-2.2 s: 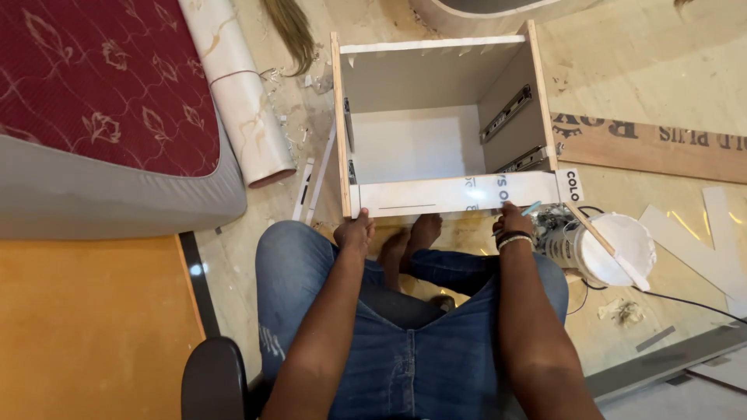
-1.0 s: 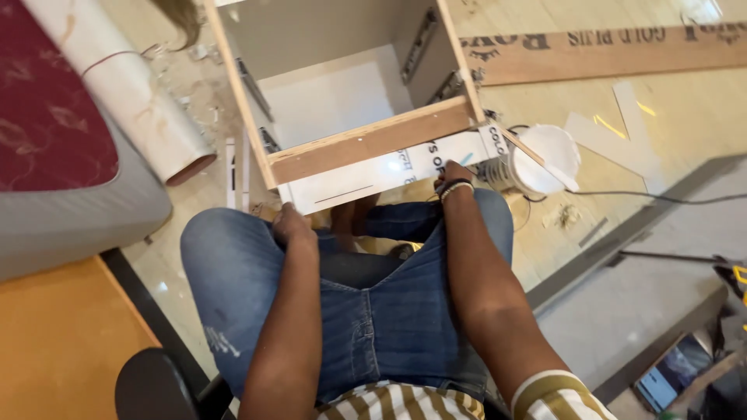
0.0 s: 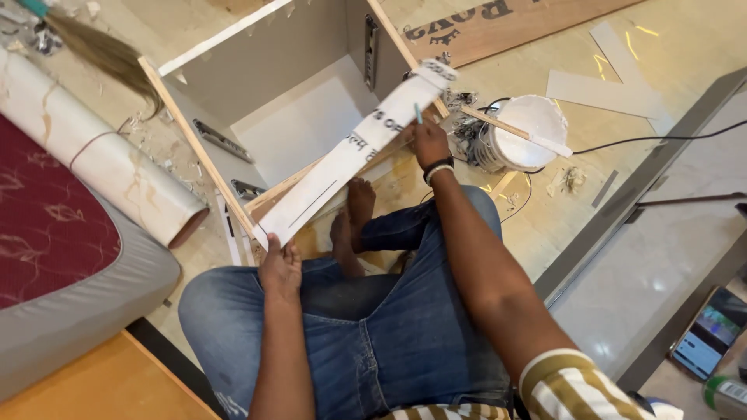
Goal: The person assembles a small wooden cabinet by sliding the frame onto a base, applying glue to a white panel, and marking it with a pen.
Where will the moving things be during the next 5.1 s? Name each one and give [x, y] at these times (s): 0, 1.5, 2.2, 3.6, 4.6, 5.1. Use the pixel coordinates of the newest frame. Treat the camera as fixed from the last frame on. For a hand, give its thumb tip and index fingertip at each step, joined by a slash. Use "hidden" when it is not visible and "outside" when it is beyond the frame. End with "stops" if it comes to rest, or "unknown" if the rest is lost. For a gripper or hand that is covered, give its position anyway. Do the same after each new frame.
wide white laminate strip with printed lettering: [356, 152] [347, 154] [349, 152] [342, 162] [352, 159] [352, 155]
light blue pen: [418, 115] [428, 136] [419, 132] [457, 136] [445, 133] [447, 134]
right hand: [420, 127]/[419, 122] [437, 142]/[433, 131] [433, 133]/[430, 128] [443, 143]/[447, 149] [426, 130]/[434, 146] [432, 137]/[432, 146]

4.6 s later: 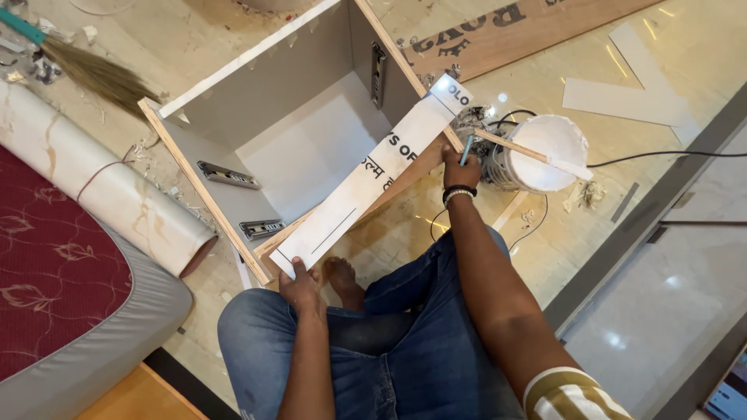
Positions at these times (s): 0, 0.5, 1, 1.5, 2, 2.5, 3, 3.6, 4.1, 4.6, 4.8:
wide white laminate strip with printed lettering: [371, 177] [372, 174] [376, 174] [352, 178] [369, 183] [339, 182] [396, 189] [359, 178] [354, 175] [342, 179] [332, 185]
light blue pen: [467, 149] [468, 149] [467, 152] [468, 157] [468, 161] [458, 156] [433, 187] [402, 182] [401, 181] [394, 188] [386, 198]
small open wooden cabinet: [303, 131] [308, 126] [312, 130] [282, 150] [336, 126] stops
long narrow white edging strip: [249, 265] [249, 265] [249, 265] [249, 265] [249, 265] [249, 265] [249, 265] [249, 265] [239, 264] [203, 247] [111, 241]
left hand: [295, 256]/[298, 256] [295, 254]/[298, 253] [299, 254]/[303, 253] [276, 267]/[280, 267] [295, 264]/[300, 271] [282, 270]/[289, 274] [378, 261]/[373, 254] [212, 280]/[201, 284] [264, 277]/[252, 281] [235, 271]/[230, 275] [164, 255]/[156, 255]
right hand: [447, 146]/[455, 162] [454, 153]/[452, 162] [446, 147]/[456, 162] [422, 153]/[425, 159] [457, 163]/[455, 167] [447, 154]/[439, 160] [430, 192]/[434, 202] [397, 196]/[400, 191] [400, 193]/[397, 190] [391, 203]/[391, 196] [382, 213]/[381, 209]

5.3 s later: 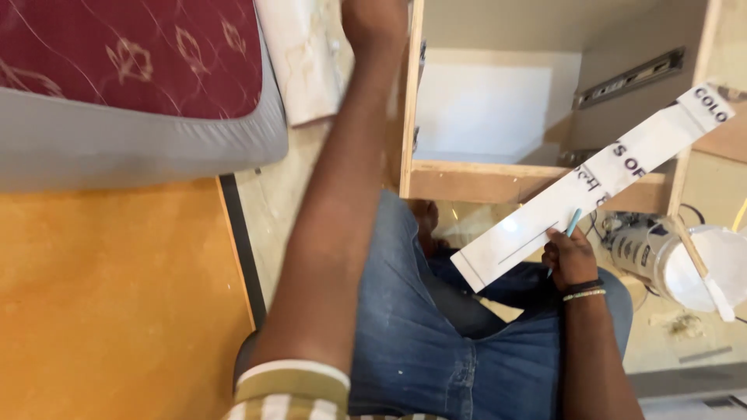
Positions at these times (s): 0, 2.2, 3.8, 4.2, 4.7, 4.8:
light blue pen: [572, 224] [420, 176] [431, 143] stops
long narrow white edging strip: hidden [415, 114] [437, 120] [438, 128] [440, 109] [439, 80]
left hand: [388, 16]/[374, 17] [433, 22]/outside unknown
right hand: [550, 231]/[552, 232] [400, 185]/[407, 177] [413, 150]/[426, 143] stops

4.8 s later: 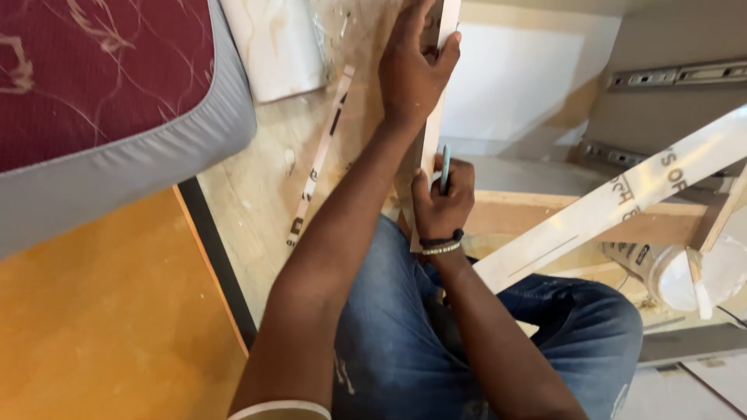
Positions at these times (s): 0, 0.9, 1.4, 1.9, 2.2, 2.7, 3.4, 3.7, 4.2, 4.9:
light blue pen: [445, 168] [438, 168] [436, 170] [435, 169] [433, 168] [429, 164] [434, 169] [435, 166] [436, 145] [432, 146]
long narrow white edging strip: [447, 41] [429, 105] [429, 66] [428, 68] [425, 77] [420, 72] [430, 66] [425, 62] [428, 40] [437, 37]
left hand: [459, 33]/outside [452, 13]/outside outside unknown
right hand: [420, 171]/[438, 161] [415, 172]/[432, 161] [414, 174]/[430, 162] [413, 171]/[430, 160] [412, 171]/[430, 160] [410, 168]/[426, 161] [412, 172]/[429, 165] [411, 173]/[428, 162] [408, 158]/[429, 150] [419, 158]/[430, 159]

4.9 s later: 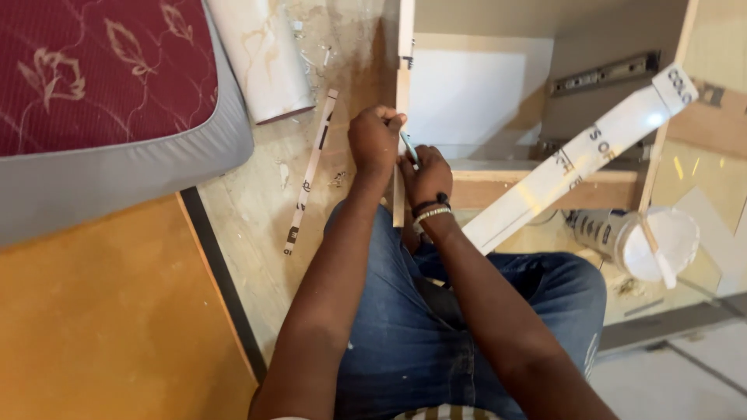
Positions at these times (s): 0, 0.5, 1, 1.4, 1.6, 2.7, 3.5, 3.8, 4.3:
wide white laminate strip with printed lettering: [578, 160] [578, 160] [582, 168] [560, 161] [569, 149] [587, 230] [561, 188] [554, 188] [554, 183]
light blue pen: [410, 148] [432, 156] [566, 213] [531, 214] [536, 209] [547, 238] [563, 207] [600, 202] [587, 196]
long narrow white edging strip: [405, 64] [400, 67] [403, 51] [392, 39] [396, 32] [373, 149] stops
left hand: [402, 117]/[395, 117] [411, 136]/[395, 121] [406, 123]/[392, 112] [398, 113]/[380, 100] [399, 103]/[381, 93] [454, 243]/[419, 210] [419, 188]/[419, 186] [406, 191]/[407, 189] [411, 192]/[412, 190]
right hand: [400, 159]/[410, 160] [422, 163]/[426, 172] [549, 205]/[542, 210] [521, 207]/[514, 210] [517, 204]/[513, 207] [533, 230]/[530, 238] [540, 201]/[544, 208] [577, 192]/[577, 195] [572, 185]/[565, 194]

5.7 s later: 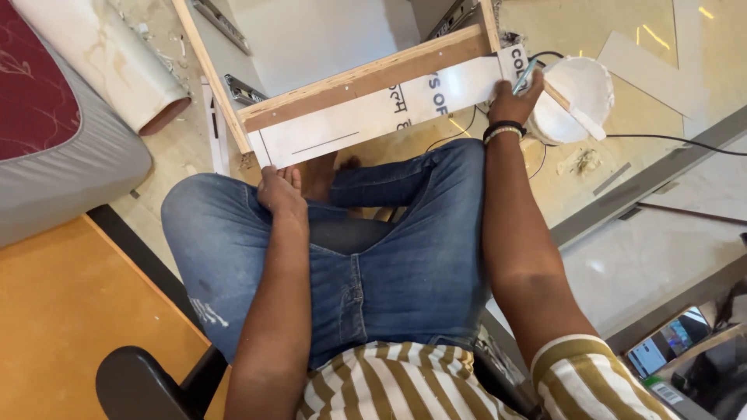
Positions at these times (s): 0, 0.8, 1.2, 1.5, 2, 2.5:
wide white laminate strip with printed lettering: [391, 108] [389, 117] [405, 121] [391, 124] [398, 124] [365, 126]
light blue pen: [524, 78] [528, 83] [533, 99] [519, 99] [534, 93] [514, 90]
left hand: [266, 167]/[276, 162] [266, 172]/[275, 165] [283, 168]/[291, 166] [309, 155]/[323, 158] [320, 150]/[336, 151] [307, 141]/[317, 142]
right hand: [504, 83]/[529, 72] [512, 91]/[525, 81] [514, 95]/[529, 88] [500, 107]/[512, 96] [518, 101]/[519, 98] [494, 92]/[496, 94]

